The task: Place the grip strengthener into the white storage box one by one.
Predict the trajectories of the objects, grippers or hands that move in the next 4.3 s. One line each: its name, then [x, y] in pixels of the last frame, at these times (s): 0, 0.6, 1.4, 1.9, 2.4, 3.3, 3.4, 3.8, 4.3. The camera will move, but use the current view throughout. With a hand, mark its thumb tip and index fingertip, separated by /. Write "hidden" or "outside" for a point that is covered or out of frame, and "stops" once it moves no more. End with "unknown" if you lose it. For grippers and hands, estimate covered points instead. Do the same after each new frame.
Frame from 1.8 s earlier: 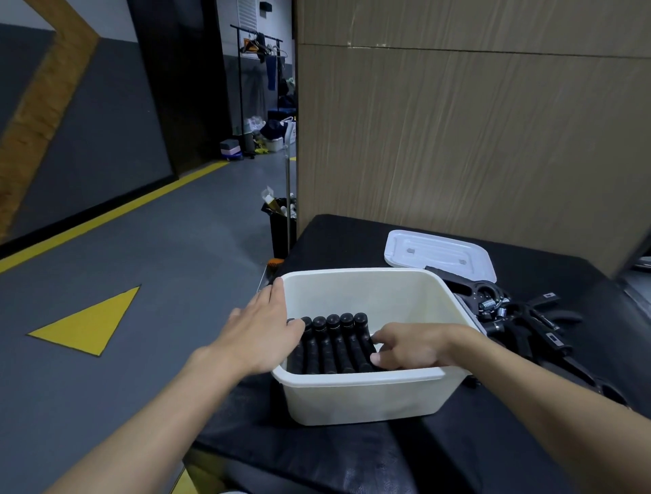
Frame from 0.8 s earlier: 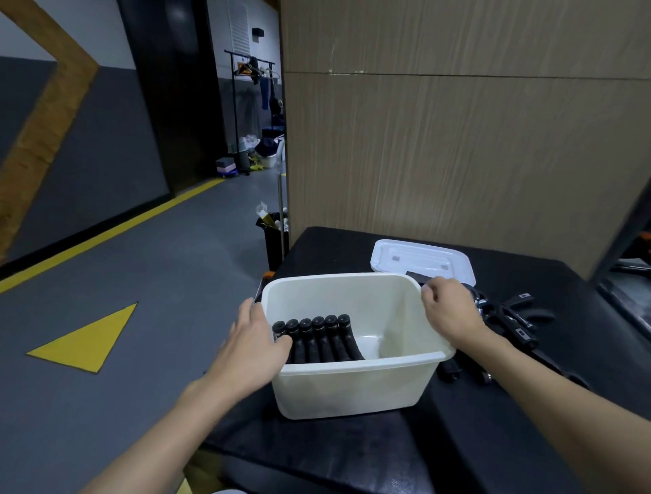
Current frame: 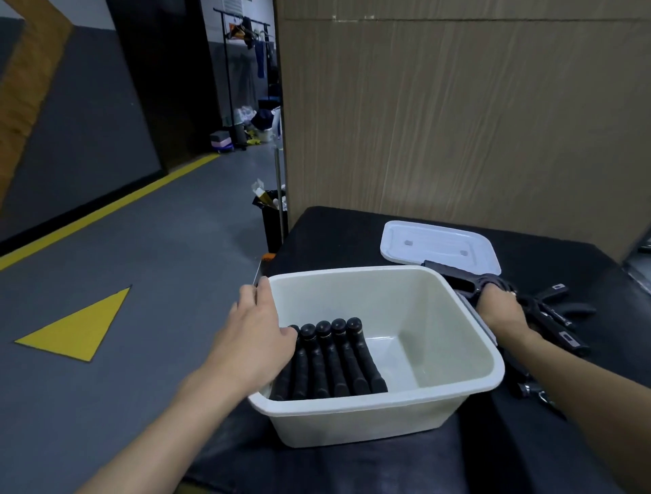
black grip strengthener: [498, 304] [484, 251] [402, 282] [395, 341] [382, 353] stops
left hand: [284, 318]/[263, 270] [294, 314]/[265, 267] [302, 321]/[278, 285] [301, 320]/[275, 276] [299, 321]/[276, 283] [299, 320]/[279, 288] [299, 320]/[278, 286] [293, 311]/[279, 290] [330, 384]/[279, 309]
right hand: [480, 307]/[483, 306] [501, 248]/[505, 239] [423, 252]/[404, 240] [395, 312]/[374, 280] [378, 329]/[359, 299] [376, 343]/[372, 348] [375, 342]/[374, 348] [383, 342]/[393, 337] [496, 307]/[476, 308]

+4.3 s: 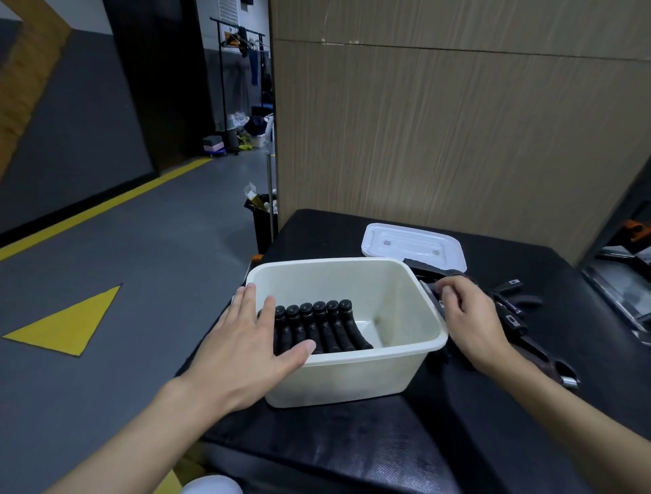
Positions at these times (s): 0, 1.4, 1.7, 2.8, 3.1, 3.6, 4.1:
black grip strengthener: [470, 298] [470, 231] [407, 255] [373, 325] [369, 325] [367, 325] hidden
right hand: [448, 289]/[433, 290] [471, 236]/[483, 209] [403, 238]/[395, 209] [365, 319]/[373, 311] [358, 319]/[361, 306] [363, 315]/[361, 309] [393, 277]/[381, 276]

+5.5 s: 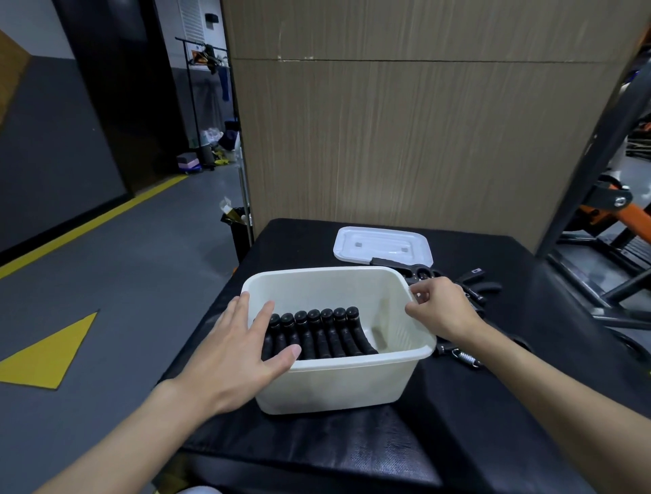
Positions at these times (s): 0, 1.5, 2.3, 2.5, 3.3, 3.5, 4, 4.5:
black grip strengthener: [437, 297] [407, 258] [401, 278] [388, 298] [370, 333] stops
right hand: [415, 307]/[424, 315] [401, 244]/[398, 250] [384, 247]/[393, 263] [368, 272]/[385, 282] [372, 328]/[371, 332] [371, 318]/[372, 320] [369, 314]/[366, 316] [383, 316]/[370, 307]

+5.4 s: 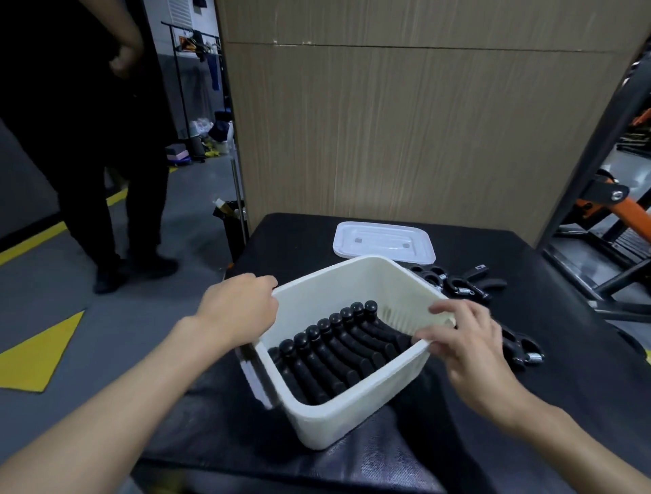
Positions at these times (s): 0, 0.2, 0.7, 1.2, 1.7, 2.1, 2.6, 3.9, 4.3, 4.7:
white storage box: [349, 344] [360, 349] [379, 347] stops
black grip strengthener: [388, 326] [388, 326] [388, 326] [382, 311] stops
black grip strengthener: [516, 344] [516, 344] [516, 344] [516, 344] [516, 344] [516, 344] [516, 344] [499, 324] [516, 313] [485, 218]
left hand: [263, 291]/[267, 296] [279, 292]/[287, 289] [307, 319]/[295, 326] [374, 286]/[374, 295] [358, 289]/[346, 300] [351, 288]/[349, 300] [359, 299]/[357, 302] [358, 302]/[364, 293] stops
right hand: [430, 345]/[412, 340] [447, 329]/[444, 300] [444, 311]/[419, 299] [436, 308]/[412, 275] [446, 304]/[425, 266] [413, 308]/[392, 292] [413, 309]/[405, 313] [495, 377]/[495, 333] [511, 335]/[506, 331] [477, 231]/[472, 228]

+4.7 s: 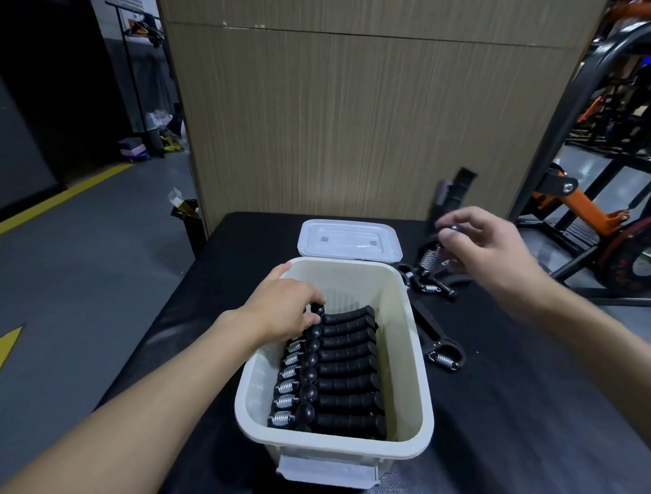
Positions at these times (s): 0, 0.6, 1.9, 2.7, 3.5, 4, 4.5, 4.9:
black grip strengthener: [445, 224] [330, 274] [338, 281] [332, 257] [328, 296] [334, 294] [333, 301] [334, 300]
left hand: [321, 310]/[326, 298] [319, 310]/[326, 300] [307, 301]/[312, 307] [299, 300]/[314, 306] [294, 304]/[325, 297] [295, 303]/[323, 300] [321, 308]/[322, 307] [318, 305]/[327, 303]
right hand: [440, 231]/[435, 229] [364, 266]/[345, 269] [360, 270]/[342, 258] [322, 219]/[357, 221] [352, 284]/[353, 292] [352, 276]/[364, 283] [358, 288]/[363, 298] [395, 287]/[375, 284]

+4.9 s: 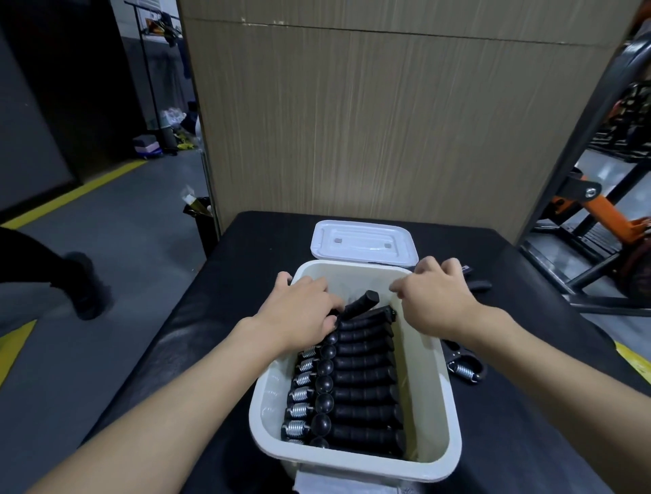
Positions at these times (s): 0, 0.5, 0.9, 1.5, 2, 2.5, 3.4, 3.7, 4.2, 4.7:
left hand: [335, 310]/[344, 308] [340, 311]/[366, 290] [339, 310]/[365, 287] [336, 307]/[371, 285] [332, 309]/[371, 284] [331, 310]/[373, 284] [309, 296]/[325, 304] [312, 291]/[321, 298] [320, 291]/[333, 298] [322, 296]/[341, 296]
right hand: [415, 293]/[393, 289] [424, 309]/[390, 310] [428, 308]/[393, 309] [407, 312]/[390, 311] [390, 316]/[384, 317] [389, 317]/[384, 306] [388, 307]/[381, 287] [389, 308]/[385, 290] [386, 290]/[388, 306] [389, 285]/[390, 294]

